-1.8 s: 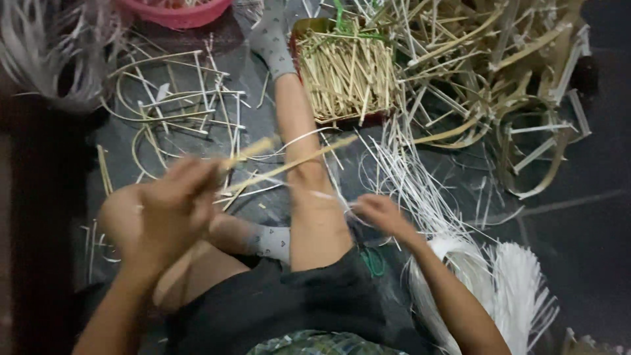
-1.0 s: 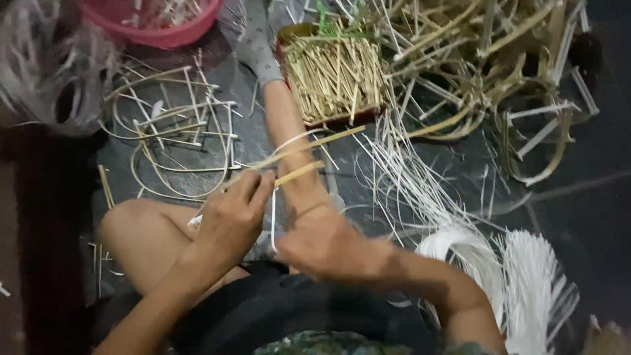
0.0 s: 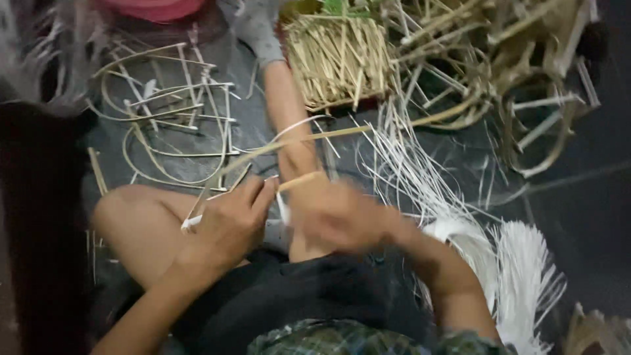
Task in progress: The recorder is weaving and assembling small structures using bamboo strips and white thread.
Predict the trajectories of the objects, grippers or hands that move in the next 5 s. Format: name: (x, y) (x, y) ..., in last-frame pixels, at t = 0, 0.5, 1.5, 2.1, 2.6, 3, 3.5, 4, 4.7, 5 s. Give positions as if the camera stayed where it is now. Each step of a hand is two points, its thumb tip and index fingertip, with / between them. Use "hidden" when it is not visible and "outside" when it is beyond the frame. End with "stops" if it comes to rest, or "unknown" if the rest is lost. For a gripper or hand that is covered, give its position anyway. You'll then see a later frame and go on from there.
bent bamboo frame with white-wrapped crossbar: (237, 177) (230, 182) (235, 186) (232, 186) (231, 187) (229, 186) (230, 188) (233, 188) (229, 189) (234, 191)
white binding strip: (283, 209) (287, 187) (288, 194) (284, 224) (299, 209) (294, 188) (293, 189) (297, 186) (291, 223) (296, 213)
left hand: (261, 209)/(274, 184) (267, 216)/(276, 197) (270, 214)/(276, 197) (264, 211)/(276, 188) (275, 212)/(280, 194) (269, 215)/(280, 194) (275, 221)/(281, 203) (286, 222)/(289, 205) (272, 215)/(283, 195) (284, 219)/(289, 204)
right hand: (304, 225)/(289, 220) (304, 157)/(302, 161) (307, 198)/(300, 192) (303, 245)/(294, 242) (314, 214)/(300, 197) (302, 204)/(294, 188) (306, 168)/(296, 165) (303, 162)/(298, 171) (307, 244)/(301, 247) (313, 216)/(310, 211)

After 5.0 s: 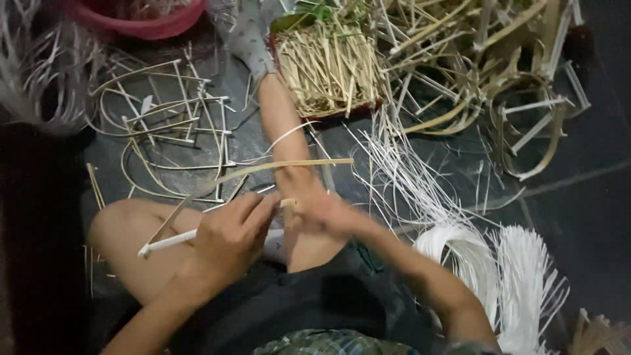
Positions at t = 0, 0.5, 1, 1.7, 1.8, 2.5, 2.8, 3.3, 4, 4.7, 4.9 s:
bent bamboo frame with white-wrapped crossbar: (217, 192) (218, 192) (214, 197) (240, 192) (247, 192) (292, 210) (302, 215) (248, 283) (222, 319) (226, 327) (225, 324)
white binding strip: (286, 209) (291, 216) (310, 220) (323, 226) (329, 235) (357, 223) (371, 225) (334, 259) (313, 258) (307, 233) (307, 235)
left hand: (270, 217)/(274, 202) (280, 232)/(281, 213) (281, 240)/(280, 233) (289, 213)/(295, 210) (294, 214)/(302, 214) (353, 203)/(357, 182) (347, 138)/(343, 106) (288, 197)/(296, 186) (266, 251)/(273, 238) (279, 256)/(278, 266) (271, 266)/(282, 253)
right hand: (303, 212)/(301, 207) (312, 207)/(312, 210) (333, 211)/(340, 221) (342, 237)/(331, 223) (336, 230)/(323, 216) (369, 191)/(366, 185) (379, 198)/(376, 192) (310, 228)/(310, 226) (284, 239)/(284, 232) (276, 233)/(274, 232) (276, 234)/(274, 230)

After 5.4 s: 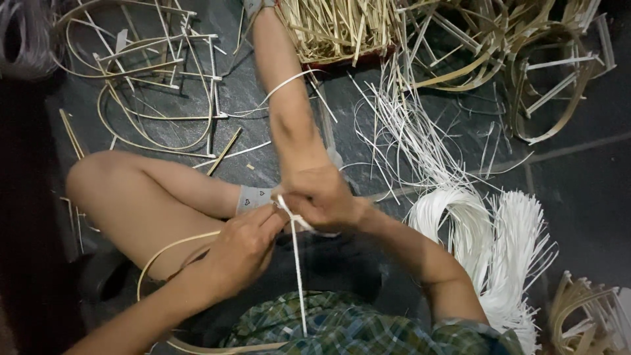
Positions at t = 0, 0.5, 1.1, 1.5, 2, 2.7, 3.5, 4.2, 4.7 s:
bent bamboo frame with white-wrapped crossbar: (222, 286) (221, 287) (217, 288) (216, 289) (212, 289) (244, 277) (250, 290) (245, 285) (216, 252)
white binding strip: (299, 219) (308, 194) (320, 183) (291, 233) (286, 212) (291, 200) (297, 202) (286, 205) (290, 206)
left hand: (271, 239)/(285, 217) (267, 237)/(288, 207) (269, 237)/(288, 212) (257, 246)/(282, 209) (257, 236)/(274, 210) (275, 215)/(285, 196) (268, 241)/(293, 222) (268, 216)/(282, 199) (223, 163)/(228, 148)
right hand: (283, 204)/(278, 193) (292, 183)/(296, 185) (383, 161)/(381, 167) (308, 248)/(302, 241) (301, 204)/(296, 215) (286, 201)/(287, 192) (307, 183)/(311, 200) (296, 208)/(292, 200) (342, 267)/(332, 260)

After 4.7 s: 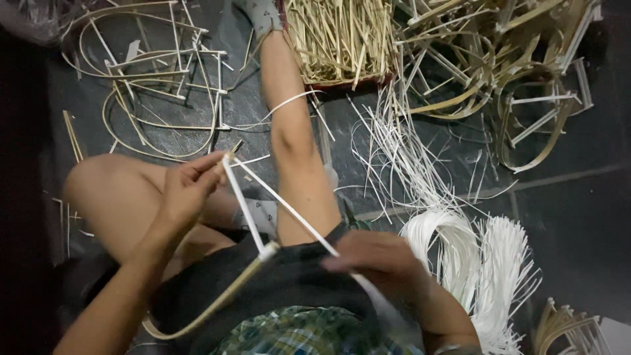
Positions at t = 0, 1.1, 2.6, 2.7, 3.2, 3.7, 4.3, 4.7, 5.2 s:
bent bamboo frame with white-wrapped crossbar: (212, 256) (233, 274) (226, 255) (221, 266) (275, 293) (263, 294) (184, 69) (178, 51) (217, 57)
white binding strip: (291, 210) (314, 214) (290, 188) (290, 193) (255, 210) (313, 223) (292, 156) (275, 153) (281, 119)
green-handled scissors: (353, 217) (353, 217) (353, 217) (353, 217) (353, 217) (353, 217) (353, 217) (353, 217) (358, 233)
left hand: (223, 168)/(229, 154) (270, 195)/(283, 184) (272, 202)/(287, 191) (271, 203)/(287, 193) (290, 237)/(292, 249) (297, 244)/(308, 241) (214, 122)/(227, 107) (219, 96)/(225, 91) (246, 125)/(243, 109)
right hand: (339, 271)/(330, 264) (297, 190)/(305, 183) (299, 196)/(294, 190) (306, 204)/(303, 206) (294, 203)/(280, 198) (246, 171)/(252, 164) (367, 177)/(356, 178) (369, 205)/(361, 203) (367, 247)/(378, 230)

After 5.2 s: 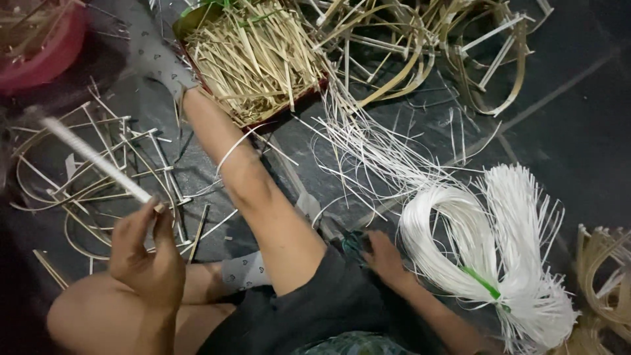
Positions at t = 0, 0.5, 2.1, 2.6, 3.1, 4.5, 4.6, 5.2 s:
bent bamboo frame with white-wrapped crossbar: (104, 166) (144, 175) (91, 216) (49, 211) (3, 205) (121, 206) (107, 192) (59, 209)
white binding strip: (202, 190) (242, 214) hidden hidden hidden hidden hidden hidden
green-handled scissors: (350, 242) (341, 233) (344, 209) (335, 210) (332, 212) (343, 224) (344, 220) (343, 239)
U-shaped bamboo frame: (123, 217) (123, 217) (123, 217) (123, 217) (123, 217) (121, 221) (107, 207) (55, 224)
U-shaped bamboo frame: (61, 160) (61, 160) (61, 160) (61, 160) (61, 160) (85, 161) (69, 142) (49, 185)
U-shaped bamboo frame: (77, 175) (77, 175) (77, 175) (77, 175) (77, 175) (118, 183) (106, 166) (60, 201)
left hand: (167, 212)/(155, 201) (207, 241)/(200, 232) (129, 249)/(134, 234) unknown
right hand: (362, 253)/(366, 234) (328, 250)/(329, 233) (343, 213)/(344, 211) (336, 214)/(337, 212) (333, 214)/(335, 211) (347, 226)/(347, 217) (350, 224)/(351, 215) (353, 236)/(358, 227)

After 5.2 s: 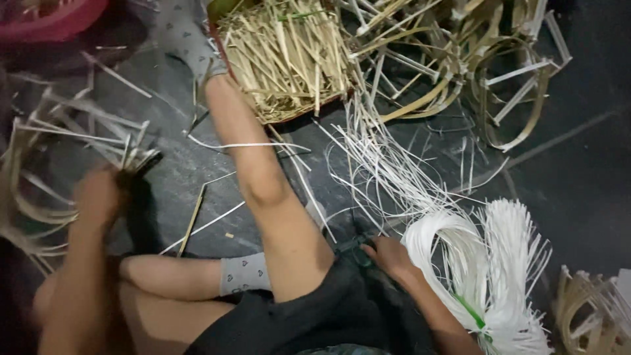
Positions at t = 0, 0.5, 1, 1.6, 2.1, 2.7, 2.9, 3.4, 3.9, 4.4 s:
bent bamboo frame with white-wrapped crossbar: (69, 177) (79, 158) stops
green-handled scissors: (353, 247) (365, 239) stops
U-shaped bamboo frame: (64, 192) (79, 167) (75, 167) (75, 167) (75, 167) (75, 167) (75, 167) (75, 167) (75, 167) hidden
U-shaped bamboo frame: (64, 153) (72, 144) (28, 160) (28, 160) (28, 160) (28, 160) (28, 160) (28, 160) (28, 160) hidden
U-shaped bamboo frame: (71, 170) (86, 156) (83, 153) (83, 153) (83, 153) (83, 153) (83, 153) (83, 153) (83, 153) hidden
loose curved white strip: (251, 145) (256, 143) (353, 100) hidden hidden hidden hidden hidden hidden hidden
short bamboo stick: hidden hidden hidden hidden (298, 101) (292, 106) (287, 141) (226, 218) (240, 218) (275, 272)
long flexible bamboo strip: hidden hidden hidden hidden hidden (15, 235) outside (116, 224) (179, 216) (212, 225)
left hand: (120, 180)/(120, 177) (113, 186)/(112, 187) (182, 199)/(168, 191) (158, 173)/(153, 158) (165, 178)/(155, 166) outside outside (255, 260)/(252, 236) (269, 265)/(267, 250) (258, 274)/(255, 263)
right hand: (362, 243)/(367, 235) (288, 154)/(292, 138) (353, 71)/(342, 75) (360, 151)/(362, 140) (315, 102)/(317, 95) (326, 103)/(326, 100) (315, 141)/(313, 136) (283, 232)/(276, 227) (279, 256)/(280, 244) (294, 280)/(294, 267)

